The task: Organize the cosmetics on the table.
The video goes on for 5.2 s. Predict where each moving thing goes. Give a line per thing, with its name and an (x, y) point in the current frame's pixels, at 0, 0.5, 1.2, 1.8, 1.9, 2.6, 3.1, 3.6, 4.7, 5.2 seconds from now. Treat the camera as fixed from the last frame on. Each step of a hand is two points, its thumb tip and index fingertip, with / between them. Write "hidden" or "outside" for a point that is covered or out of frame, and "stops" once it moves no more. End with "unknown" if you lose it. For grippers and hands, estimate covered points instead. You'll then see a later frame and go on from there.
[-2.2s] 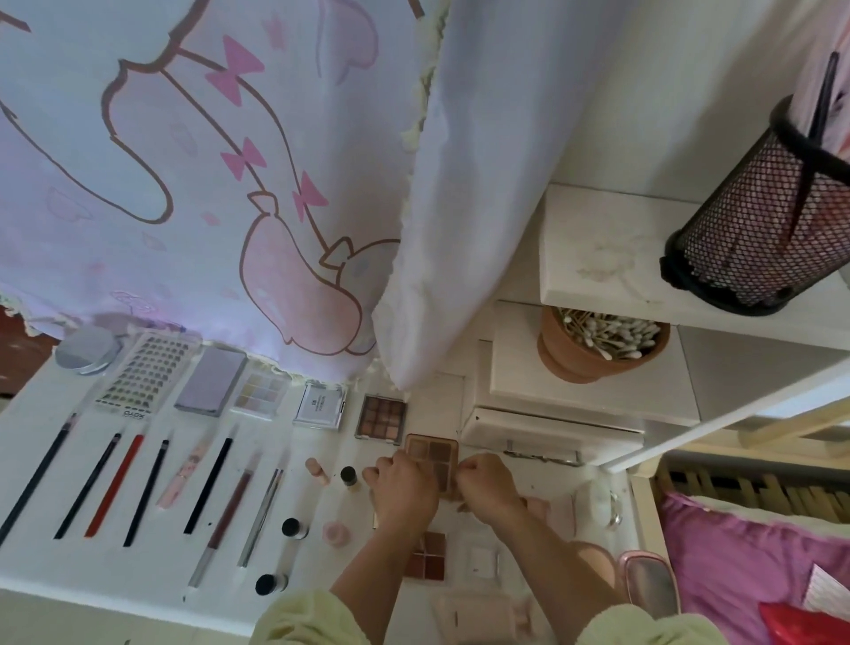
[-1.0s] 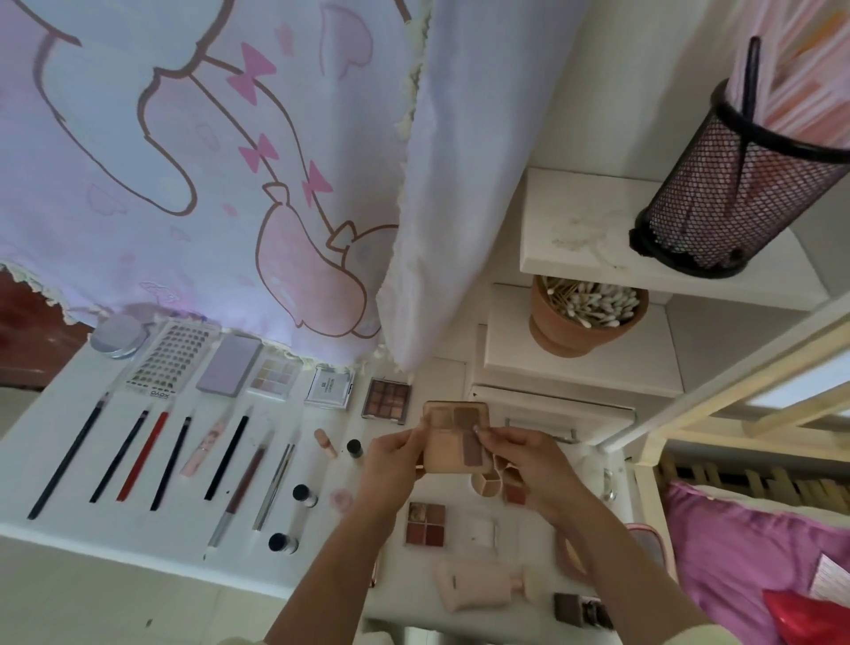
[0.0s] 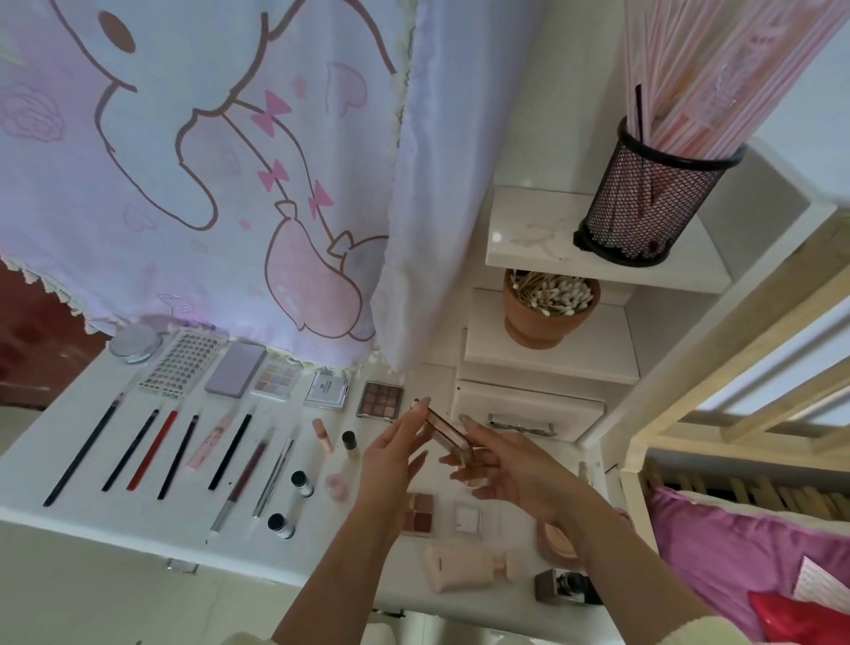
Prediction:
beige contour palette with clear lid: (445, 431) (447, 413) (439, 427) (441, 423) (442, 424) (444, 440) (448, 457) (424, 445) (430, 453) (433, 446)
left hand: (430, 408)/(437, 398) (415, 399)/(434, 432) (419, 387)/(461, 435) (430, 394)/(469, 437) (431, 396)/(471, 437) (432, 405)/(471, 449) (408, 424)/(453, 458) (400, 425)/(409, 435) (406, 427)/(405, 455) (407, 427)/(415, 423)
right hand: (458, 420)/(444, 449) (455, 436)/(458, 413) (446, 440)/(436, 409) (445, 453)/(423, 431) (445, 457)/(431, 440) (451, 451)/(429, 427) (500, 418)/(488, 415) (464, 441)/(458, 442) (462, 425)/(457, 444) (451, 431)/(449, 425)

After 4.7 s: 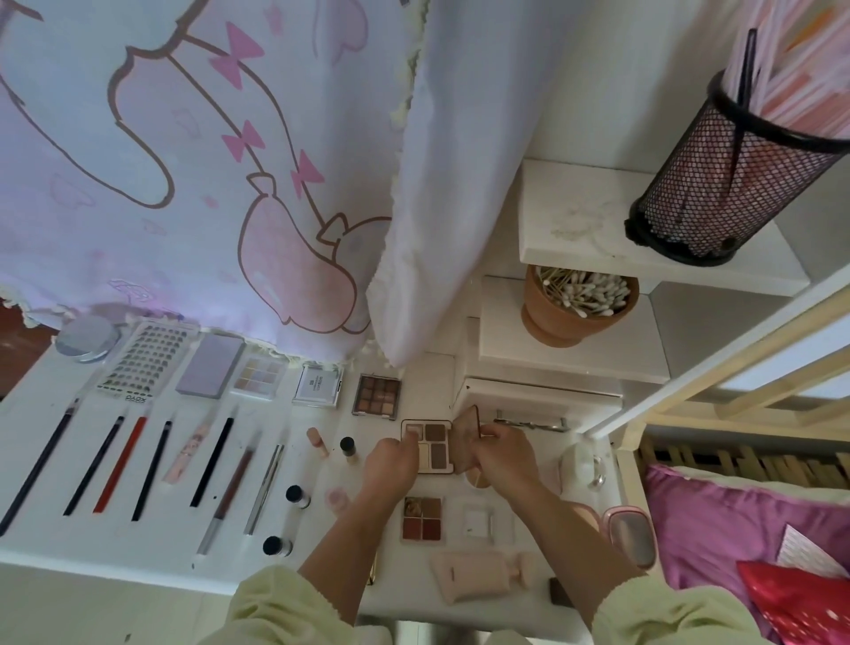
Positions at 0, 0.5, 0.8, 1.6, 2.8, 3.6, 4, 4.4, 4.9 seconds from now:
white lip tint bottle: (279, 547) (279, 547) (279, 547) (269, 556) (273, 555) (278, 567) (267, 574) stops
black lip tint applicator cap: (271, 545) (271, 545) (271, 545) (267, 549) (278, 545) (291, 561) (286, 564) (282, 575) (290, 569)
left hand: (410, 430)/(409, 458) (417, 439)/(424, 432) (347, 529)/(359, 513) (265, 568)/(264, 538) (290, 557)/(249, 578) (293, 574)/(290, 552) (289, 577)/(288, 558) stops
right hand: (472, 427)/(467, 447) (465, 439)/(460, 430) (410, 507)/(399, 475) (259, 556)/(269, 519) (278, 526)/(288, 533) (279, 563)/(290, 553) (271, 566)/(287, 564) (269, 555)/(292, 561) (274, 551)/(295, 562)

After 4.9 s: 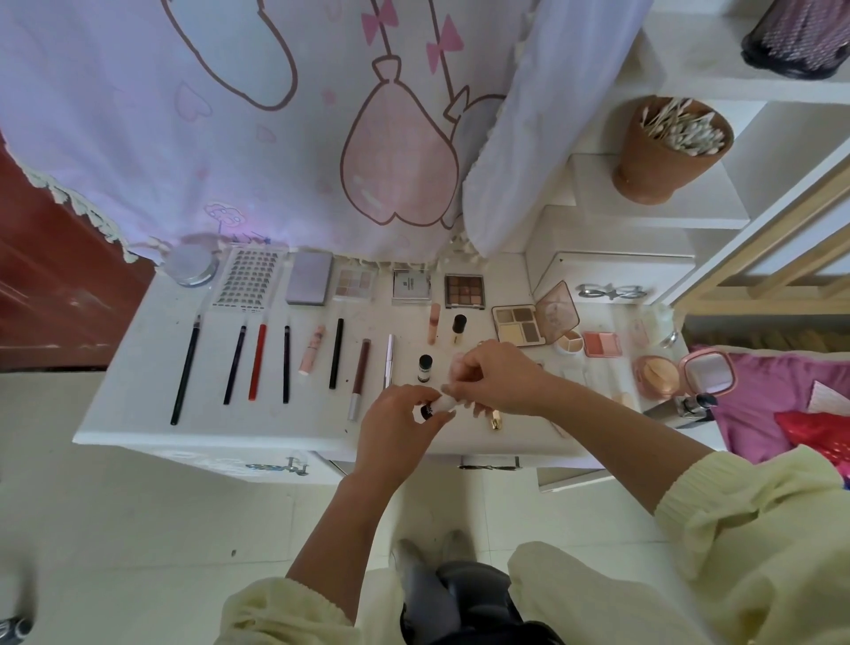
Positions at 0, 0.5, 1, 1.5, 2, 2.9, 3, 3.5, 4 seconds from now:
black lip tint applicator cap: (460, 395) (464, 391) (481, 381) (457, 401) (457, 408) stops
black lip tint applicator cap: (425, 360) (425, 360) (425, 360) (425, 360) (425, 360) (425, 360) (425, 360) (428, 356) (438, 343)
left hand: (452, 408)/(442, 394) (447, 409)/(436, 394) (435, 404)/(424, 398) (436, 403)/(426, 391) (436, 407)/(425, 395) (418, 377)/(405, 354) (423, 377)/(410, 352) (430, 364)/(425, 354) (436, 356)/(429, 343)
right hand: (442, 384)/(457, 394) (453, 401)/(455, 387) (473, 390)/(465, 378) (449, 409)/(455, 402) (454, 413)/(456, 410) (460, 352)/(461, 336) (454, 351)/(455, 334) (424, 350)/(420, 345) (429, 336)/(438, 334)

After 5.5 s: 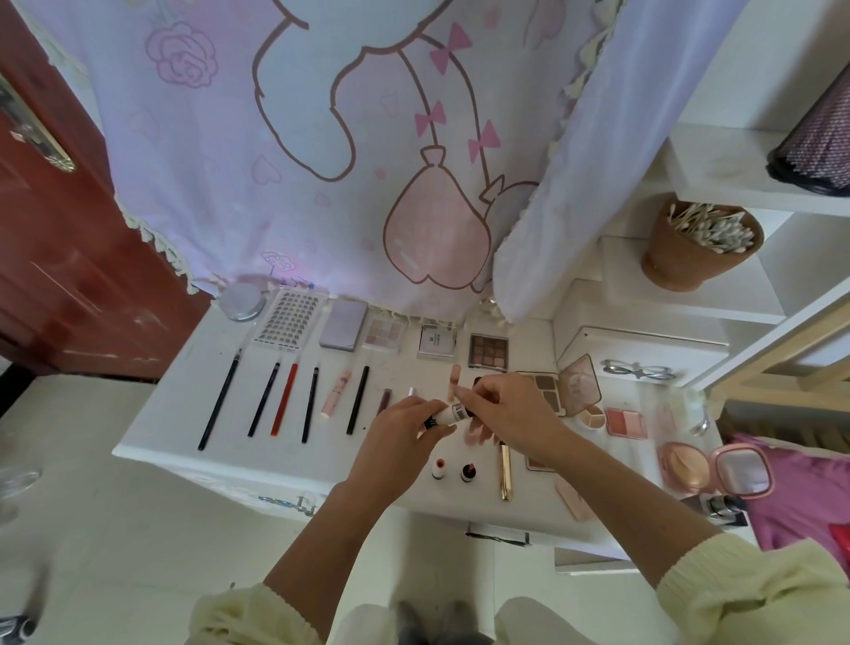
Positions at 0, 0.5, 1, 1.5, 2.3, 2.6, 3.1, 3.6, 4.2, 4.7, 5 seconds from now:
white lip tint bottle: (442, 418) (441, 416) (443, 415) (445, 415) (437, 411) (430, 411) (397, 422) (413, 445) stops
black lip tint applicator cap: (466, 410) (468, 406) (476, 404) (475, 409) (488, 404) (495, 402) (459, 405) (425, 422) (425, 428) stops
left hand: (453, 420)/(451, 408) (454, 419)/(454, 399) (454, 421)/(454, 401) (454, 422)/(453, 402) (443, 419)/(436, 405) (441, 416)/(433, 404) (412, 424)/(401, 416) (422, 449)/(409, 438) (425, 455)/(412, 446) (423, 453)/(411, 441) (412, 465)/(401, 440)
right hand: (451, 389)/(462, 407) (453, 402)/(463, 404) (459, 405)/(463, 397) (456, 397)/(465, 405) (483, 406)/(471, 390) (489, 406)/(482, 393) (452, 414)/(456, 401) (429, 421)/(426, 418) (428, 422)/(427, 418) (431, 429)/(424, 409) (450, 423)/(449, 401)

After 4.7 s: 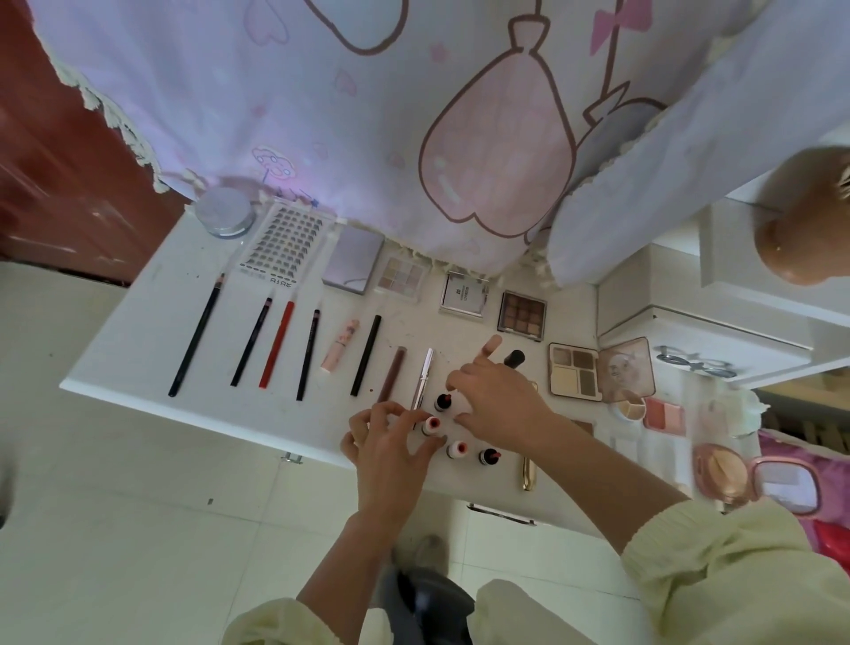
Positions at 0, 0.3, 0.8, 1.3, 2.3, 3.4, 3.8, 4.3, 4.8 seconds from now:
pink lip gloss tube: hidden hidden (507, 409) (521, 422) (527, 425) (529, 440) (533, 437) (609, 385) (644, 325)
pink lip gloss applicator cap: hidden hidden (531, 398) (550, 408) (555, 417) (558, 435) (563, 436) (642, 380) (685, 324)
left hand: (441, 431)/(427, 415) (429, 446)/(419, 416) (483, 417)/(478, 377) (540, 438)/(526, 411) (528, 434)/(526, 413) (533, 449)/(530, 431) (542, 444)/(541, 421) (617, 394)/(619, 372) (635, 328)/(651, 298)
right hand: (454, 406)/(447, 380) (481, 405)/(480, 376) (517, 395)/(513, 381) (533, 393)/(537, 406) (538, 399)/(539, 402) (546, 409)/(550, 424) (548, 410)/(553, 418) (634, 372)/(635, 367) (687, 310)/(683, 325)

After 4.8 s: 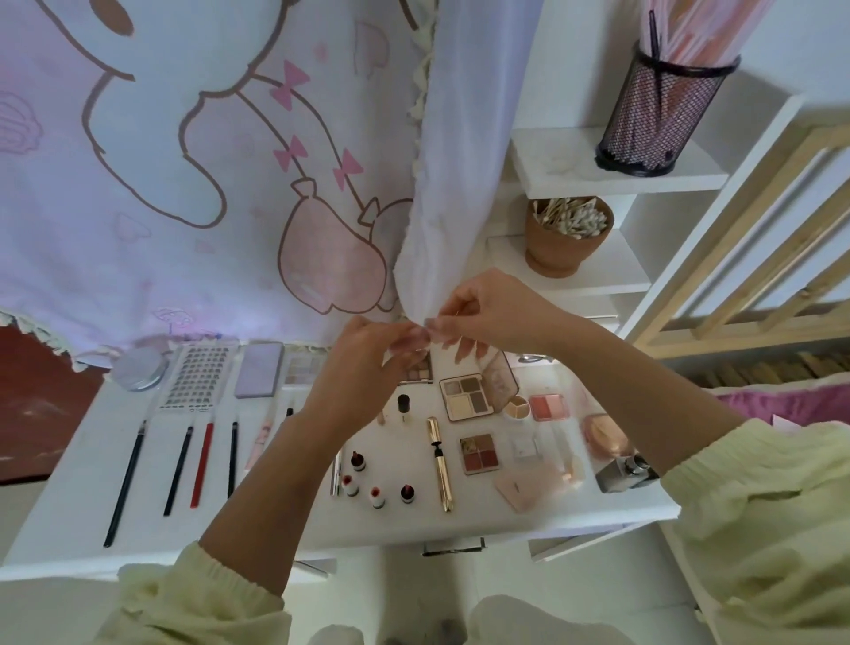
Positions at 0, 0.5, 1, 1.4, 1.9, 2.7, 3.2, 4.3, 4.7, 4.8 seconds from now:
pink lip gloss tube: (413, 340) (399, 352) (398, 361) (394, 366) (389, 381) (358, 381) (381, 435) (397, 455) stops
pink lip gloss applicator cap: (436, 331) (425, 344) (420, 353) (418, 355) (404, 362) (423, 342) (426, 419) (422, 456) stops
left hand: (416, 345)/(424, 321) (401, 355)/(400, 330) (397, 369)/(395, 349) (397, 370)/(396, 348) (396, 396)/(403, 388) (358, 391)/(373, 385) (393, 435)/(387, 430) (400, 443)/(405, 430) (398, 450)/(402, 435) (398, 453)/(402, 434)
right hand: (425, 323)/(441, 332) (404, 341)/(412, 337) (419, 352)/(419, 353) (420, 351)/(411, 349) (436, 369)/(410, 367) (414, 353)/(416, 336) (413, 429)/(422, 417) (408, 459)/(410, 443) stops

